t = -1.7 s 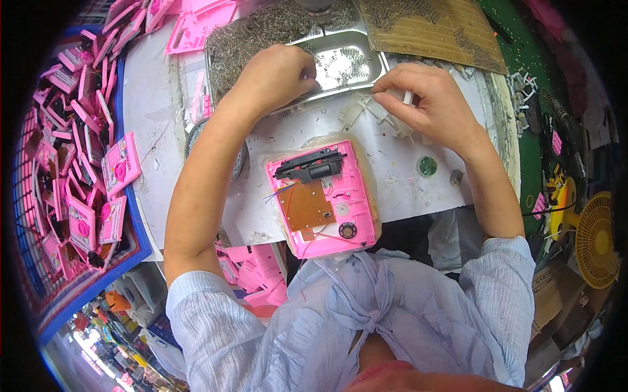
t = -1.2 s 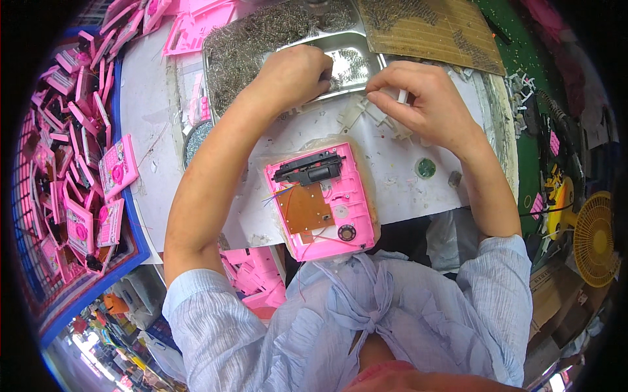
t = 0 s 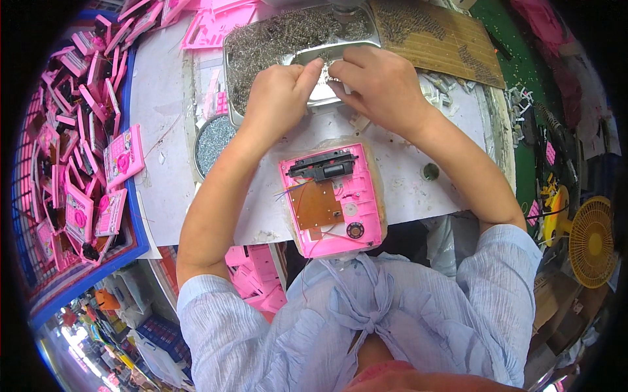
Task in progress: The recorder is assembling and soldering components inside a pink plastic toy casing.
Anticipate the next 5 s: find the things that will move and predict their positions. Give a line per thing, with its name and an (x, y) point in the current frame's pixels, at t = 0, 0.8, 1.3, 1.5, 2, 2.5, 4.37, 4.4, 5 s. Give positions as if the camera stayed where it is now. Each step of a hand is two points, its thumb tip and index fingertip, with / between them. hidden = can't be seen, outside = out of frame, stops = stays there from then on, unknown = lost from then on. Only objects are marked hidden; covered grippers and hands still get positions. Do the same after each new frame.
white plastic lever piece: hidden (368, 245) (420, 227) (417, 223) (372, 211) (359, 211) stops
small metal spring: hidden (355, 235) (402, 236) (400, 231) hidden hidden hidden hidden hidden
left hand: (318, 65)/(305, 93) (350, 239)/(358, 242) (358, 197)/(355, 189) (359, 204)/(358, 199) (329, 203)/(330, 198) (336, 205)/(335, 201) (482, 126)/(465, 120) (485, 105)/(468, 96) (460, 72)/(453, 65)
right hand: (334, 85)/(340, 76) (370, 253)/(362, 237) (421, 229)/(407, 212) (421, 227)/(411, 208) (382, 218)/(377, 202) (365, 220)/(366, 203) (479, 182)/(481, 178) (480, 179)/(482, 176) (479, 182)/(480, 183)

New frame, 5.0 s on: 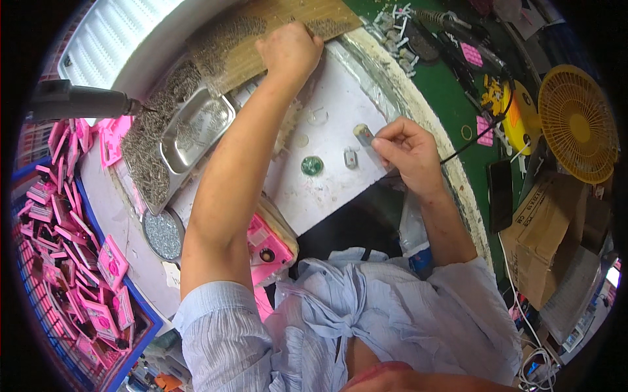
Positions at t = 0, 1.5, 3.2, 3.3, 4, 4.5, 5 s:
small gray rectangular component: (364, 134) (279, 215) (261, 252) (263, 248) (258, 204) (252, 211) (246, 218)
pair of thin blue wires: (205, 245) (205, 245) (205, 245) (205, 245) (205, 245) (205, 245) (224, 240)
left hand: (312, 40)/(302, 38) (272, 253)/(256, 248) (250, 256)/(236, 254) (245, 253)/(230, 251) (264, 249)/(257, 241) (224, 243)/(210, 237) (239, 250)/(231, 247)
right hand: (374, 143)/(377, 142) (293, 230)/(277, 199) (281, 249)/(265, 250) (282, 246)/(266, 247) (271, 211)/(257, 197) (262, 213)/(251, 202) (258, 213)/(247, 207)

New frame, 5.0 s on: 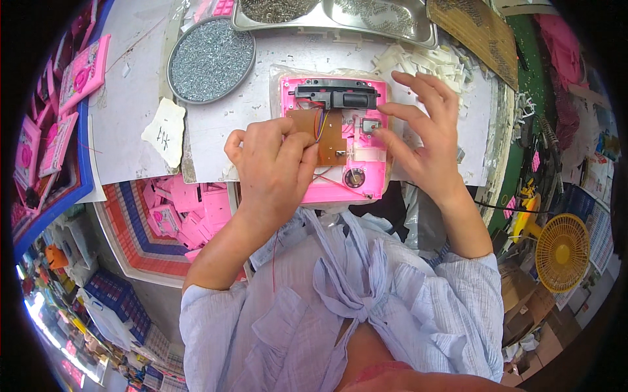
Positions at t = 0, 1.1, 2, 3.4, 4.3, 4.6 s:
black soldering iron: hidden hidden (551, 159) (436, 182) (447, 185) (441, 176)
pair of thin blue wires: (321, 125) (372, 122) (363, 112) (366, 128) (368, 125) (370, 119)
left hand: (309, 148)/(308, 139) (360, 125)/(365, 117) (353, 116)/(354, 113) (355, 136)/(358, 126) (358, 131)/(359, 123) (360, 128)/(359, 121)
right hand: (380, 131)/(385, 118) (376, 126)/(380, 117) (556, 164)/(555, 158) (424, 181)/(436, 169) (436, 183)/(448, 171) (430, 175)/(442, 163)

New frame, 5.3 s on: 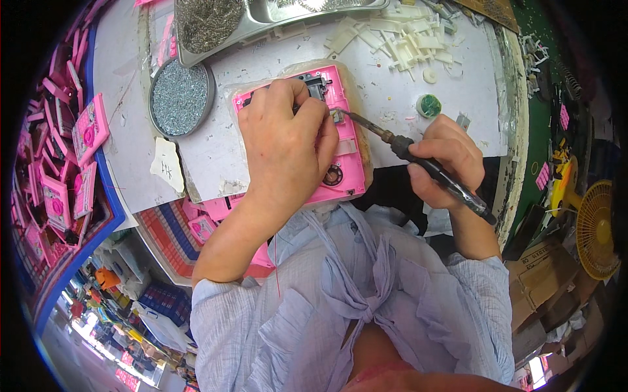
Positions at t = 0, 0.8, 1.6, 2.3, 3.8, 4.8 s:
black soldering iron: (420, 160) (440, 157) (416, 108) (315, 81) (377, 160) (372, 163)
pair of thin blue wires: (330, 110) hidden (311, 127) stops
left hand: (324, 123)/(318, 116) (325, 123)/(318, 116) (279, 114)/(275, 112) (284, 116)/(286, 108) (286, 119)/(278, 120) (285, 121)/(277, 119)
right hand: (411, 160)/(417, 145) (430, 159)/(439, 142) (400, 138)/(406, 99) (294, 104)/(269, 53) (367, 158)/(363, 147) (367, 159)/(353, 157)

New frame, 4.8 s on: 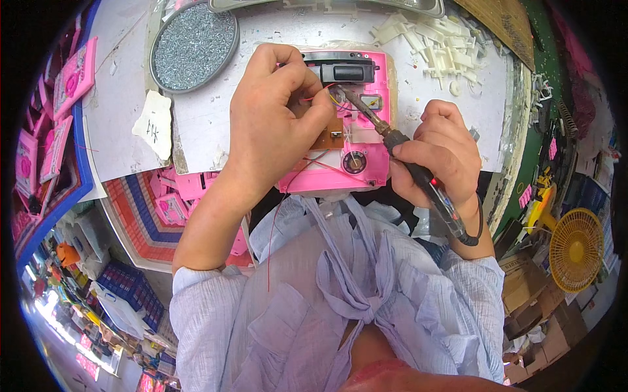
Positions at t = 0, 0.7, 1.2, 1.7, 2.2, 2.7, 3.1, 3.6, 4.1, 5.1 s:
black soldering iron: (408, 157) (408, 155) (413, 158) (414, 157) (405, 149) (407, 146) (409, 148) (423, 157) (457, 169) (415, 119)
short red wire: (329, 86) (329, 87) (329, 87) (329, 87) (317, 93) (315, 95) (315, 95) (315, 94) hidden hidden
thin speaker wire: (329, 167) (329, 167) (329, 167) (329, 167) (329, 167) (329, 167) (329, 167) (329, 167) hidden (355, 119)
left hand: (319, 95)/(311, 91) (318, 95)/(310, 92) (319, 96)/(311, 92) (320, 96)/(310, 92) (322, 94)/(312, 90) (323, 92)/(313, 88) (323, 92)/(313, 88) (321, 93)/(312, 88) (324, 140)/(338, 124) (346, 121)/(345, 116)
right hand: (397, 152)/(398, 147) (397, 149)/(398, 142) (404, 152)/(405, 147) (404, 153)/(407, 146) (395, 146)/(393, 134) (397, 143)/(396, 131) (400, 144)/(399, 133) (408, 150)/(415, 143) (444, 164)/(458, 155) (382, 147)/(401, 102)

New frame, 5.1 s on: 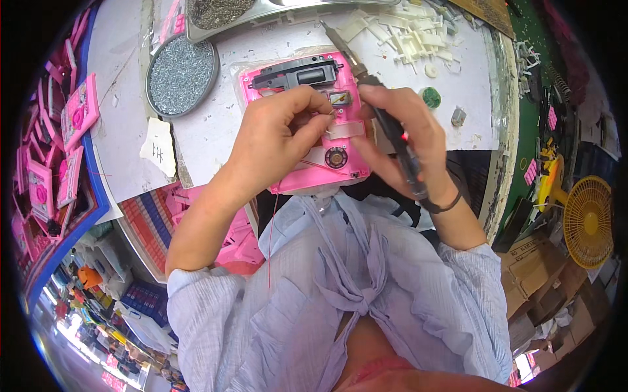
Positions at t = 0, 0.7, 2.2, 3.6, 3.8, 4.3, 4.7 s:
black soldering iron: (381, 106) (361, 106) (419, 168) (421, 169) (421, 169) (448, 169) (577, 182)
thin speaker wire: (329, 118) (334, 120) (332, 148) (336, 149) (338, 148) (337, 149) hidden
left hand: (323, 121)/(322, 116) (328, 126)/(326, 120) (327, 151)/(325, 143) (322, 151)/(325, 143) stops
right hand: (357, 139)/(359, 93) (342, 126)/(342, 84) (397, 171)/(394, 153) (404, 172)/(400, 155) (402, 172)/(399, 154) (439, 173)/(439, 151) (580, 166)/(581, 163)

